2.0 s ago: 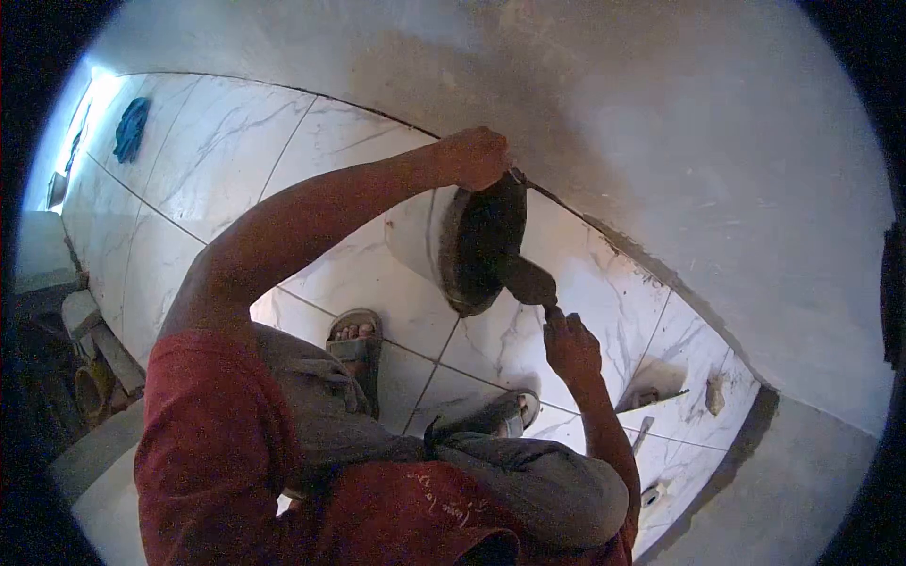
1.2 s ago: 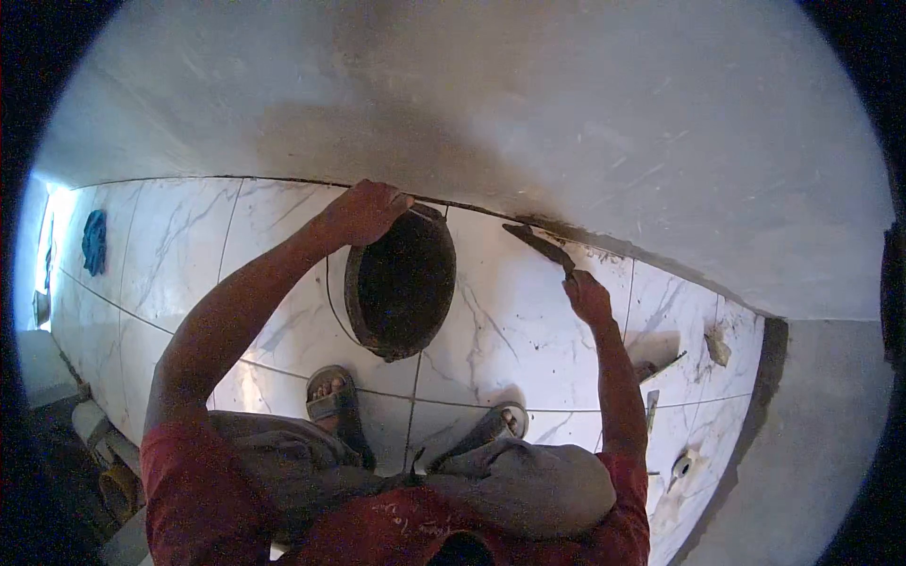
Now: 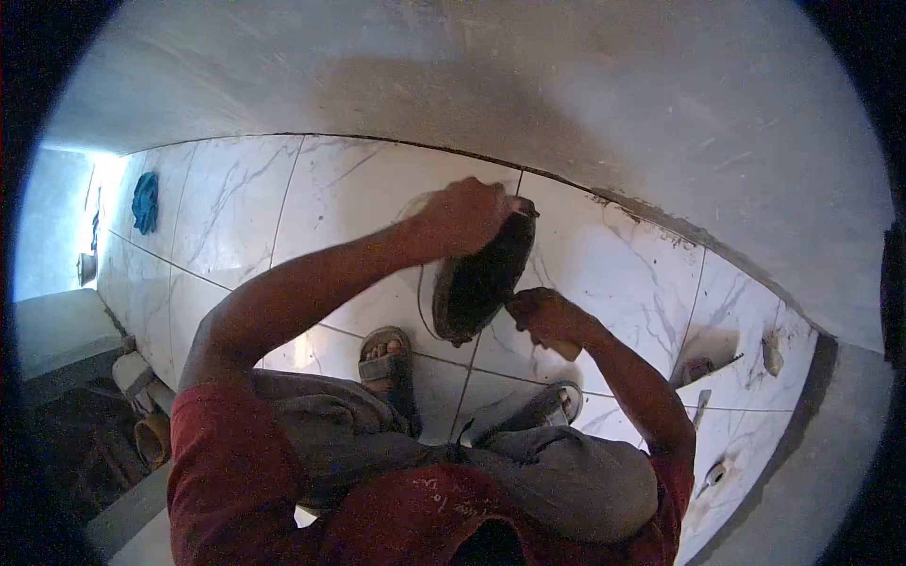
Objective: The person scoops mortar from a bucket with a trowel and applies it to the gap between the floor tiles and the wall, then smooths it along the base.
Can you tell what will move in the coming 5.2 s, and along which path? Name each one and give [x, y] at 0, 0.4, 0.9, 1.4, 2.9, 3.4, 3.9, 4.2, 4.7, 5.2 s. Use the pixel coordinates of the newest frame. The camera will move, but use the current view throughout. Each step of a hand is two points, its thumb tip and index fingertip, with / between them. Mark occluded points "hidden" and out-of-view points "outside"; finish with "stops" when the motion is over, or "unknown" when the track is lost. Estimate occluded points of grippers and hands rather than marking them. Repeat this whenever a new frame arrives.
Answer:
mortar bucket: [476, 269] [478, 269] [478, 237] [485, 236] [467, 235] [459, 241] [451, 256] [458, 255] [468, 266] [417, 237]
pointed trowel with wooden handle: [515, 301] [515, 255] [598, 239] [625, 205] [628, 203] [559, 271] [493, 232] [505, 272] [495, 293] [563, 286]
left hand: [508, 206]/[490, 205] [501, 209]/[504, 200] [467, 160]/[468, 148] [482, 157]/[476, 142] [464, 151]/[451, 150] [465, 160]/[461, 148] [457, 181]/[450, 174] [472, 182]/[462, 177] [495, 195]/[475, 192] [376, 167]/[381, 165]
right hand: [507, 317]/[511, 320] [533, 292]/[540, 282] [612, 287]/[619, 281] [651, 238]/[657, 232] [657, 237]/[665, 236] [596, 326]/[596, 311] [523, 302]/[522, 275] [558, 291]/[551, 266] [524, 319]/[508, 299] [597, 352]/[598, 319]

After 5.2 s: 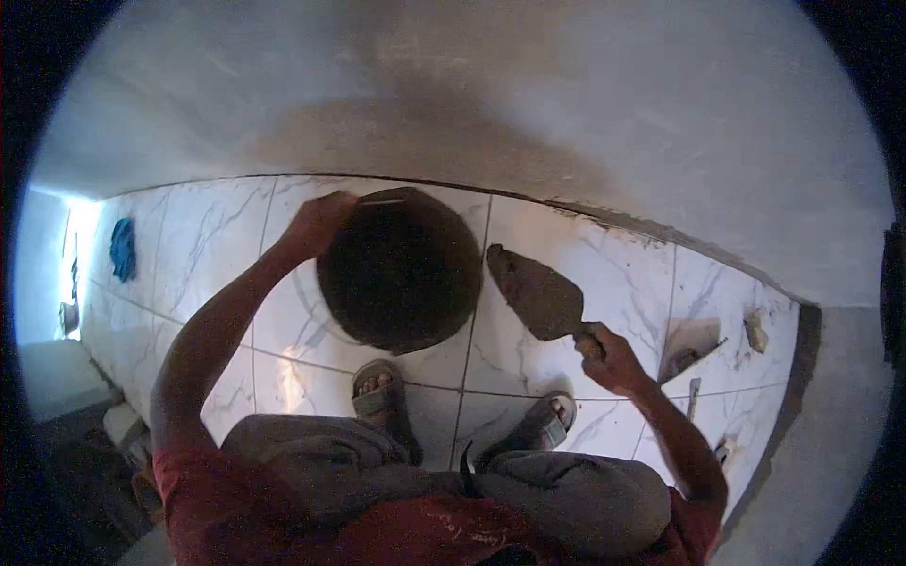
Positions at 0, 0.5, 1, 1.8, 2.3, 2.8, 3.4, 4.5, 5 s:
mortar bucket: [401, 269] [304, 294] [247, 312] stops
pointed trowel with wooden handle: [544, 300] [547, 246] [497, 224] [497, 222] [485, 196] [505, 197] [445, 203] [531, 206] [424, 209]
left hand: [354, 204]/[358, 201] [236, 284]/[252, 289] [184, 327]/[191, 327] [491, 449]/[522, 425] [477, 459]/[514, 419] [475, 484]/[523, 449] [482, 482]/[517, 451] [479, 502]/[519, 471] [476, 505]/[515, 473]
right hand: [585, 357]/[581, 327] [519, 298]/[540, 281] [453, 233]/[474, 234] [445, 240]/[457, 236] [437, 214]/[447, 215] [466, 207]/[469, 213] [411, 229]/[412, 230] [511, 207]/[502, 213] [402, 225]/[399, 228]

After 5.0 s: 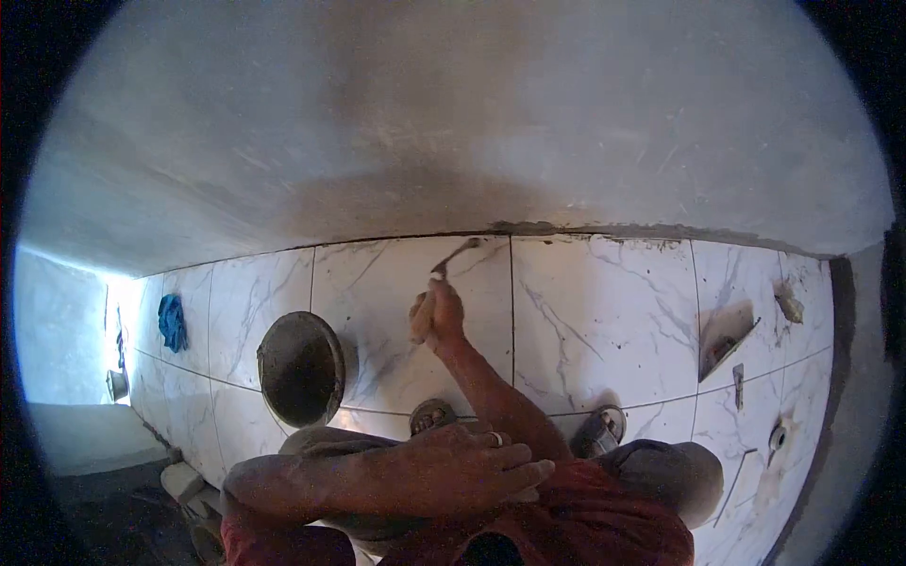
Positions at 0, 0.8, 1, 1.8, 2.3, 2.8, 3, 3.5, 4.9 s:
pointed trowel with wooden handle: [449, 259] [389, 300] [448, 309] [539, 233] [528, 232] [539, 234] [531, 226] [532, 233] [533, 235]
left hand: [514, 495]/[545, 464] [525, 495]/[540, 468] [525, 503]/[531, 479] [531, 502]/[533, 481] [533, 498]/[536, 478] [526, 502]/[526, 484] [519, 496]/[520, 478] [503, 500]/[522, 477] [529, 499]/[535, 481]
right hand: [432, 276]/[430, 279] [403, 333]/[404, 338] [492, 342]/[492, 319] [569, 263]/[574, 248] [557, 252]/[560, 241] [564, 255]/[570, 243] [564, 256]/[572, 243] [563, 257]/[568, 244] [565, 255]/[574, 250]

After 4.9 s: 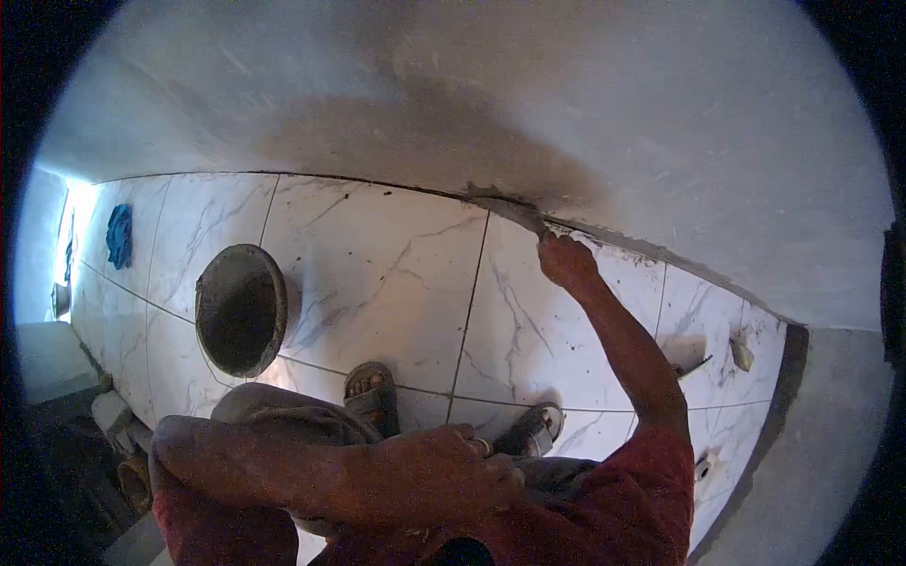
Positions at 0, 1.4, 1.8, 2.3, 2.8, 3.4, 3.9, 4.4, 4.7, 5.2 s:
mortar bucket: [242, 310] [242, 310] [242, 310] [242, 310] [242, 310] [242, 313] [282, 288] [347, 270] [359, 275] [393, 285]
pointed trowel with wooden handle: [517, 215] [588, 244] [609, 234] [523, 208] [657, 260] [417, 277] [356, 296] [469, 298] [507, 255] [429, 340]
left hand: [482, 509]/[489, 489] [467, 522]/[502, 491] [478, 520]/[492, 491] [487, 519]/[493, 495] [365, 455]/[379, 425] [197, 303]/[201, 302] [252, 243]/[257, 238] [309, 206]/[312, 209] [328, 205]/[327, 205] [387, 213]/[380, 210]
right hand: [545, 245]/[555, 242] [613, 273]/[622, 274] [639, 264]/[646, 258] [562, 239]/[567, 238] [677, 285]/[683, 288] [474, 316]/[479, 301] [417, 330]/[421, 308] [522, 313]/[524, 312] [556, 312]/[554, 293] [483, 382]/[472, 359]

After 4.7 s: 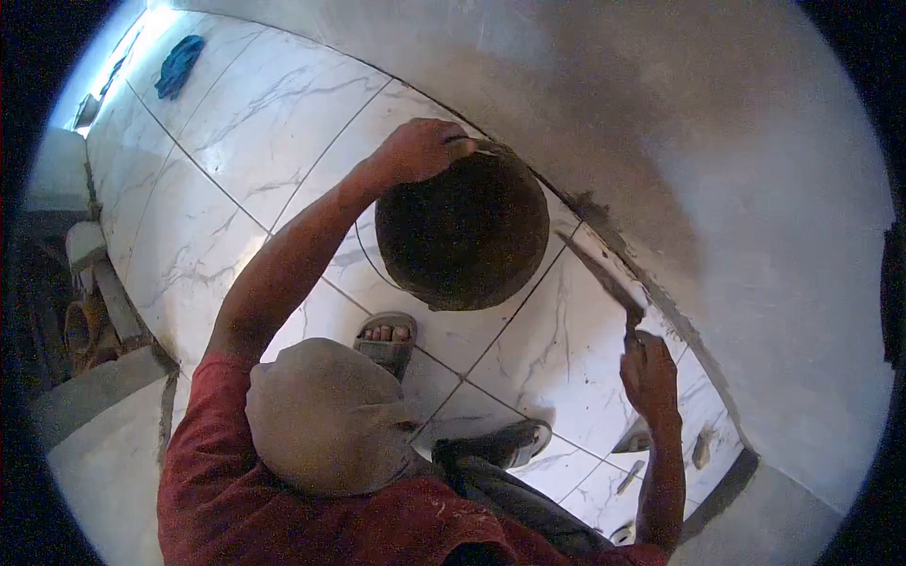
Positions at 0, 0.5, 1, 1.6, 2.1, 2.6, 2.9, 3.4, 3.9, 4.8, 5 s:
mortar bucket: [462, 226] [492, 255] [496, 254] [506, 240] [486, 234] [514, 252] [525, 264] [543, 283] [543, 294] [540, 278] [537, 278]
pointed trowel with wooden handle: [609, 283] [509, 328] [564, 278] [632, 325] [637, 275] [592, 299] [555, 282] [567, 291] [533, 316] [623, 327] [626, 326]
left hand: [472, 140]/[462, 138] [536, 186]/[522, 177] [536, 186]/[524, 176] [554, 180]/[546, 170] [514, 155]/[500, 147] [551, 183]/[532, 168] [565, 206]/[554, 186] [588, 241]/[572, 222] [582, 263]/[575, 243] [581, 225]/[566, 209] [576, 225]/[562, 208]
right hand: [627, 355]/[633, 337] [548, 392]/[542, 365] [600, 339]/[606, 313] [628, 370]/[641, 360] [644, 316]/[648, 306] [610, 353]/[612, 340] [574, 337]/[577, 316] [586, 303]/[589, 289] [551, 336]/[546, 316] [590, 368]/[601, 356] [594, 360]/[604, 352]

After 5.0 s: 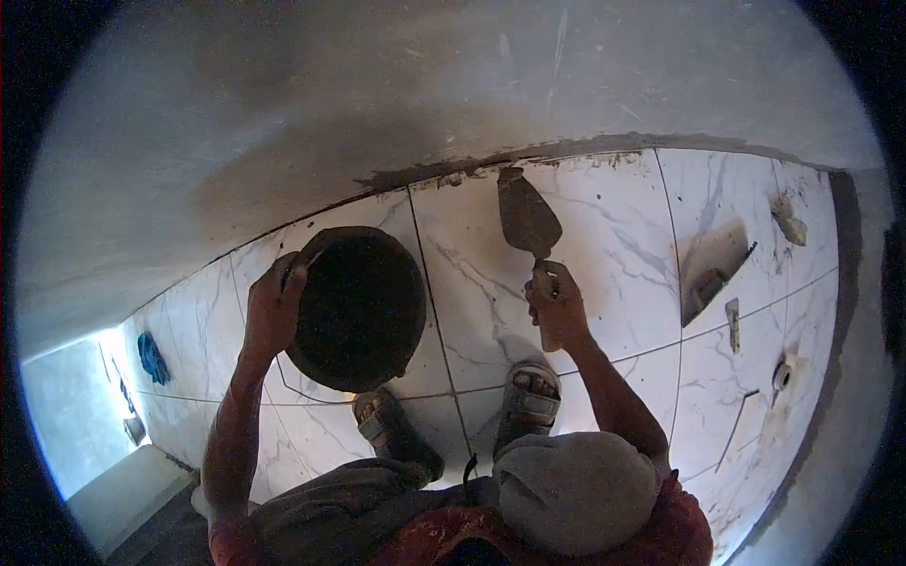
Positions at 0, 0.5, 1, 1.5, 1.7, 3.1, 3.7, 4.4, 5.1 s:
mortar bucket: [354, 308] [350, 310] [348, 309] [347, 310] [344, 308] [329, 323] [358, 316] [338, 308] [338, 304]
pointed trowel with wooden handle: [529, 222] [556, 190] [565, 155] [546, 153] [552, 160] [469, 312] [446, 303] [561, 178] [552, 167]
left hand: [301, 265]/[299, 255] [298, 265]/[298, 254] [294, 266]/[296, 257] [296, 263]/[299, 255] [293, 263]/[296, 255] [290, 275]/[292, 261] [329, 266]/[321, 257] [284, 266]/[286, 257] [284, 260]/[288, 254]
right hand: [527, 288]/[537, 266] [587, 235]/[590, 218] [610, 188]/[609, 169] [592, 182]/[591, 162] [598, 198]/[597, 178] [531, 329]/[540, 330] [491, 328]/[494, 316] [603, 207]/[609, 196] [597, 189]/[596, 171]

